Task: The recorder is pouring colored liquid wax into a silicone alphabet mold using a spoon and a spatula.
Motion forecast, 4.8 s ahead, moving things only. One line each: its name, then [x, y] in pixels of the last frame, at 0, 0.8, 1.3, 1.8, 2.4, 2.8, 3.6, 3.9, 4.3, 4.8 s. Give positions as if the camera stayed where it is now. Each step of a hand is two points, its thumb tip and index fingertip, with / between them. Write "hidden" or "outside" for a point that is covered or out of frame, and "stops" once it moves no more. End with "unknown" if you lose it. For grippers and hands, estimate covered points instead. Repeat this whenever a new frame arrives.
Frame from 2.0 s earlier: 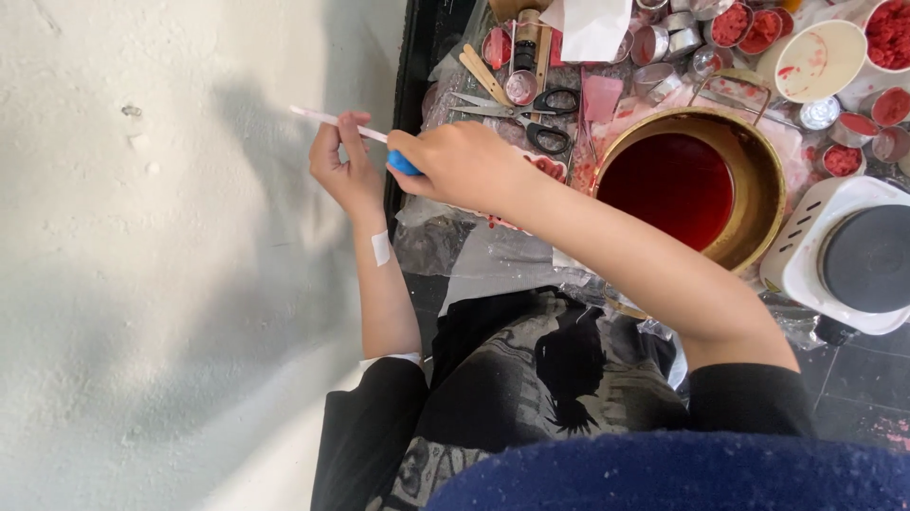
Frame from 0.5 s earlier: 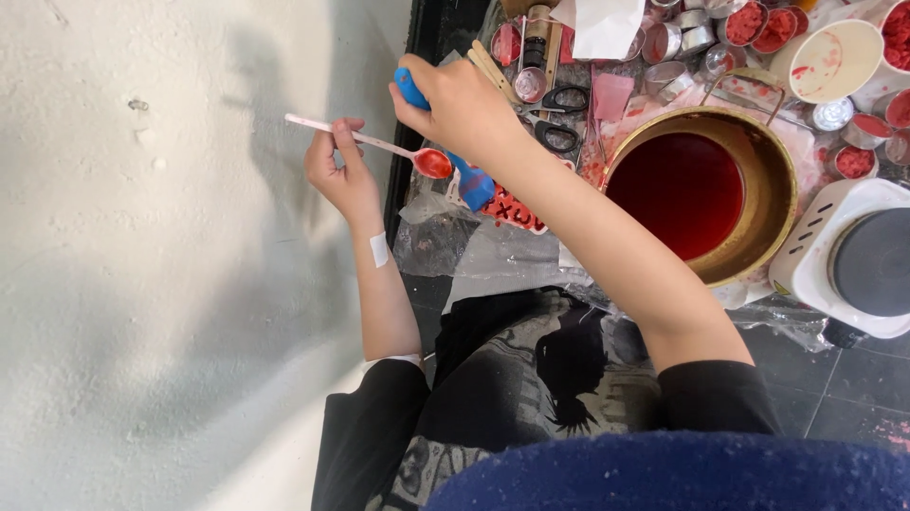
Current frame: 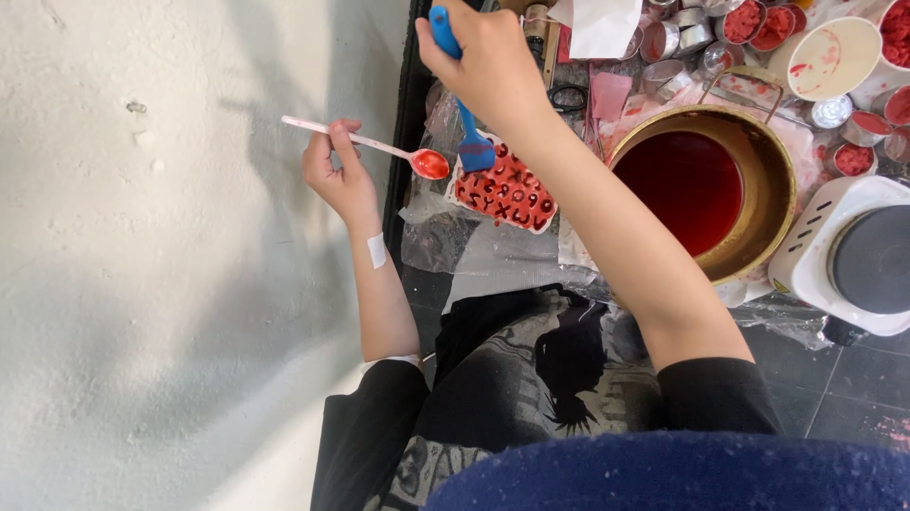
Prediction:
pink long-handled spoon: [373, 143] [383, 145] [379, 147] [375, 144] [374, 145] [375, 145] [482, 135] [576, 135] [611, 159] [591, 155]
blue silicone spatula: [464, 105] [477, 82] [470, 94] [482, 92] [500, 62] [505, 69] [768, 153] [821, 246] [826, 249] [810, 248]
left hand: [335, 123]/[355, 127] [349, 128]/[367, 129] [342, 128]/[363, 131] [337, 129]/[358, 130] [333, 129]/[357, 133] [336, 130]/[358, 132] [444, 103]/[452, 98] [561, 106]/[565, 106] [606, 134]/[602, 132] [575, 126]/[578, 128]
right hand: [419, 25]/[445, 25] outside/[467, 12] [436, 16]/[460, 27] [448, 12]/[476, 33] outside/[500, 12] outside/[503, 16] outside/[871, 160] outside outside outside/[891, 294]

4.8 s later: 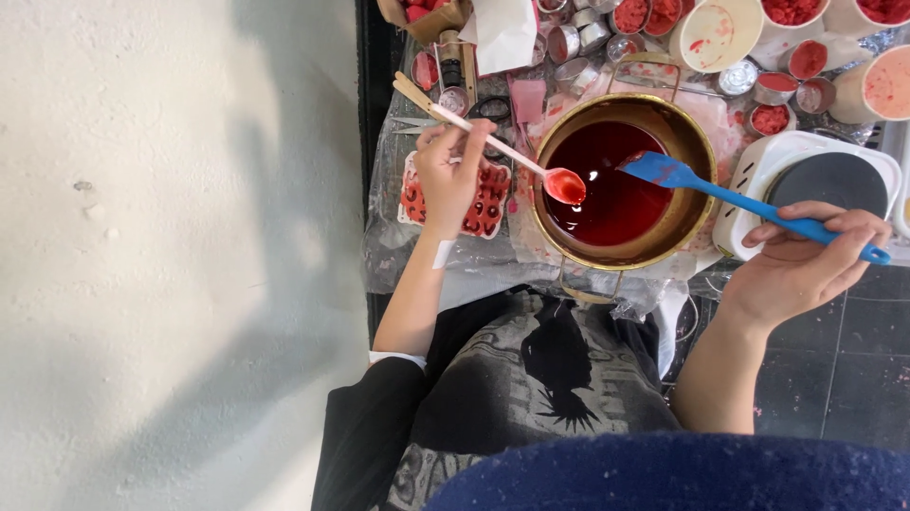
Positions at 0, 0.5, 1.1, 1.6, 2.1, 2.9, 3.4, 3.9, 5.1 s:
pink long-handled spoon: [509, 150] [371, 154] [343, 163] [351, 167] [361, 166] [363, 169] [475, 166] [533, 171] [332, 173]
blue silicone spatula: [742, 200] [721, 192] [710, 194] [708, 195] [707, 196] [708, 200] [712, 200] [717, 202] [689, 191]
left hand: [485, 127]/[493, 128] [326, 144]/[336, 139] [307, 160]/[317, 161] [323, 163]/[330, 170] [344, 161]/[348, 168] [348, 166]/[349, 174] [451, 158]/[457, 161] [511, 144]/[513, 144] [287, 164]/[303, 161]
right hand: [870, 236]/[829, 231] [848, 223]/[812, 220] [837, 218]/[797, 217] [829, 222]/[793, 221] [828, 221]/[791, 222] [831, 224]/[792, 225] [837, 225]/[799, 228] [838, 230]/[798, 232] [806, 208]/[769, 215]

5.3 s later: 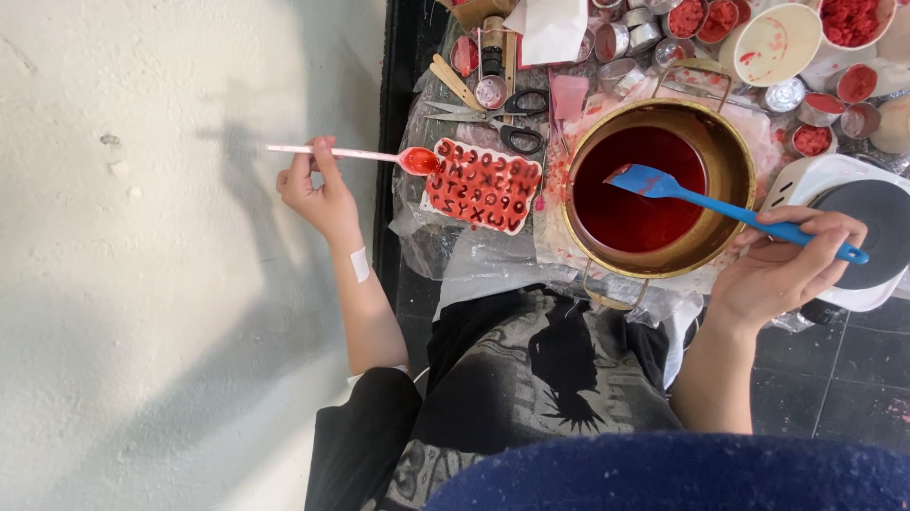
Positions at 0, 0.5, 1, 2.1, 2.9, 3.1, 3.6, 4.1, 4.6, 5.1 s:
pink long-handled spoon: [360, 155] [372, 160] [374, 166] [348, 178] [350, 177] [352, 176] [365, 176] [389, 169] [398, 156] [429, 158]
blue silicone spatula: [724, 207] [726, 208] [724, 209] [515, 152] [522, 151] [526, 153] [631, 145] [606, 195] [709, 210] [696, 199]
left hand: [320, 141]/[334, 143] [341, 143]/[351, 158] [349, 149]/[356, 162] [317, 163]/[329, 168] [321, 164]/[333, 169] [322, 161]/[335, 168] [328, 160]/[345, 164] [356, 149]/[370, 151] [352, 140]/[364, 137] [382, 139]/[391, 138]
right hand: [845, 237]/[802, 238] [847, 239]/[804, 238] [846, 237]/[804, 240] [568, 121]/[559, 127] [580, 121]/[569, 128] [581, 121]/[570, 128] [723, 115]/[700, 132] [676, 192]/[666, 192] [842, 231]/[796, 239] [815, 229]/[788, 227]

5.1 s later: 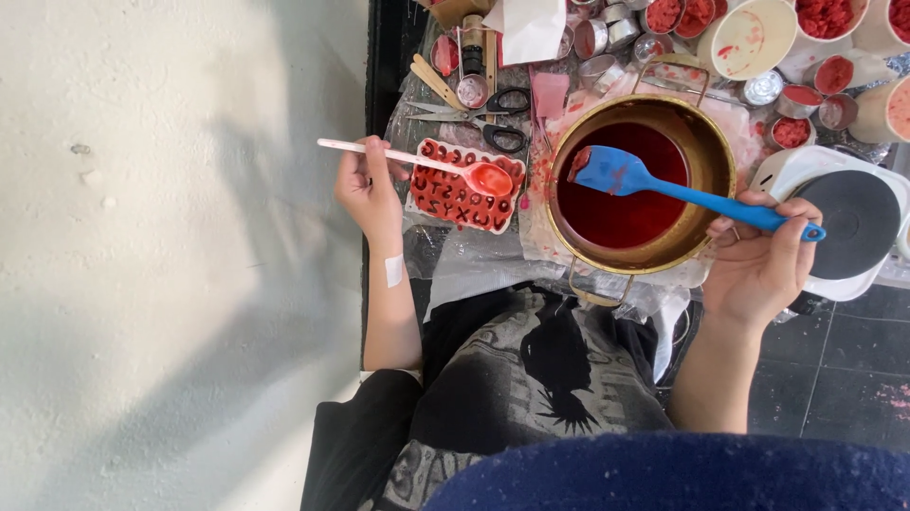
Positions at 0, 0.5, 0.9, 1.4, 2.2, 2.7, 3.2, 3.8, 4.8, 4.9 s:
pink long-handled spoon: [421, 160] [502, 161] [566, 161] [565, 155] [563, 164] [569, 169] [567, 173] [566, 169] [503, 165] [492, 163]
blue silicone spatula: [688, 194] [718, 229] [692, 242] [675, 220] [664, 215] [653, 199] [676, 195] [650, 213] [709, 226] [698, 222]
left hand: [373, 143]/[382, 142] [476, 141]/[477, 141] [560, 132]/[556, 131] [563, 130]/[560, 126] [559, 133]/[551, 133] [575, 140]/[565, 139] [571, 144]/[557, 149] [569, 142]/[553, 152] [486, 149]/[494, 154] [467, 147]/[477, 152]
right hand: [808, 222]/[780, 220] [834, 279]/[786, 275] [792, 266]/[746, 263] [758, 225]/[719, 226] [728, 199]/[698, 207] [707, 186]/[683, 186] [736, 191]/[722, 182] [676, 229]/[673, 211] [814, 236]/[778, 226] [810, 241]/[771, 224]

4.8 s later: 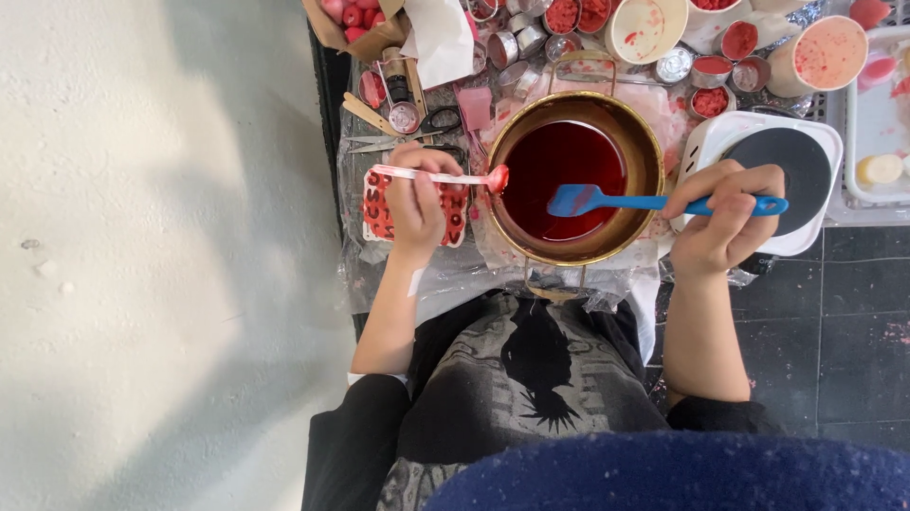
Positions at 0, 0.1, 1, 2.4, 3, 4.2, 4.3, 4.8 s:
pink long-handled spoon: [445, 179] [437, 177] [437, 179] [439, 168] [453, 159] [461, 157] [464, 161] [473, 171]
blue silicone spatula: [654, 203] [642, 201] [543, 206] [590, 175] [574, 213] [625, 187] [624, 184] [617, 174]
left hand: [425, 167]/[435, 169] [410, 167]/[421, 170] [418, 167]/[429, 171] [412, 158]/[423, 158] [433, 146]/[443, 144] [427, 143]/[447, 146] [435, 145]/[455, 152] [451, 154]/[466, 165]
right hand: [750, 197]/[722, 192] [747, 203]/[713, 191] [557, 206]/[555, 194] [661, 160]/[641, 153] [624, 240]/[611, 214] [727, 193]/[686, 168] [724, 189]/[680, 167] [704, 163]/[664, 151]

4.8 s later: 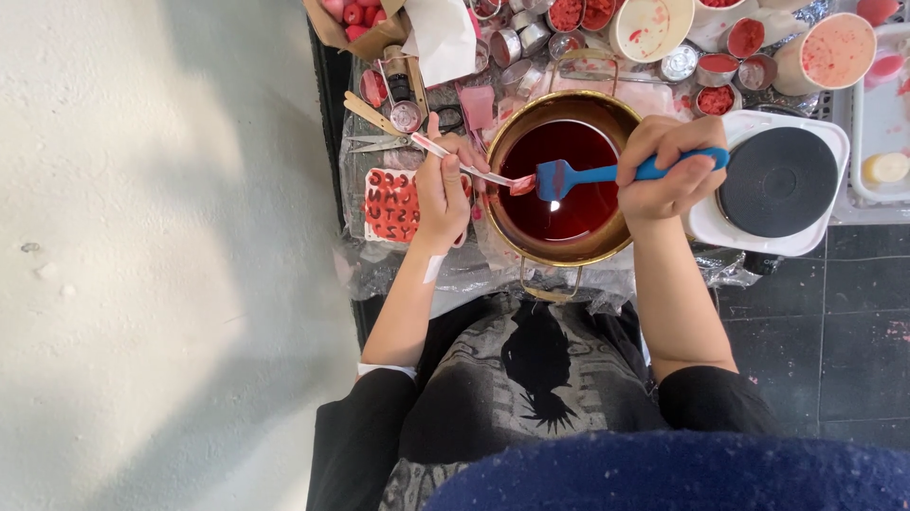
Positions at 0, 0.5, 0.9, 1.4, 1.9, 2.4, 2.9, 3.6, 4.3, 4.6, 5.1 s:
pink long-handled spoon: [475, 170] [463, 164] [480, 167] [484, 176] [481, 178] [446, 165] [435, 165] [435, 165] [450, 168] [475, 162] [505, 158]
blue silicone spatula: [620, 173] [648, 178] [634, 187] [608, 182] [628, 191] [649, 140] [625, 143] [640, 179] [705, 164] [667, 185] [640, 191]
left hand: [452, 153]/[467, 164] [443, 148]/[456, 151] [465, 153]/[476, 153] [468, 161]/[479, 164] [464, 161]/[477, 164] [413, 150]/[432, 152] [403, 150]/[420, 154] [404, 151]/[421, 153] [422, 152]/[438, 157] [450, 143]/[466, 147] [494, 143]/[502, 145]
right hand: [709, 162]/[668, 149] [755, 169]/[706, 162] [727, 180]/[688, 167] [667, 170]/[646, 165] [722, 189]/[681, 168] [705, 87]/[716, 94] [663, 137]/[651, 152] [687, 170]/[663, 199] [829, 156]/[767, 154] [760, 186]/[705, 183] [696, 225]/[670, 186]

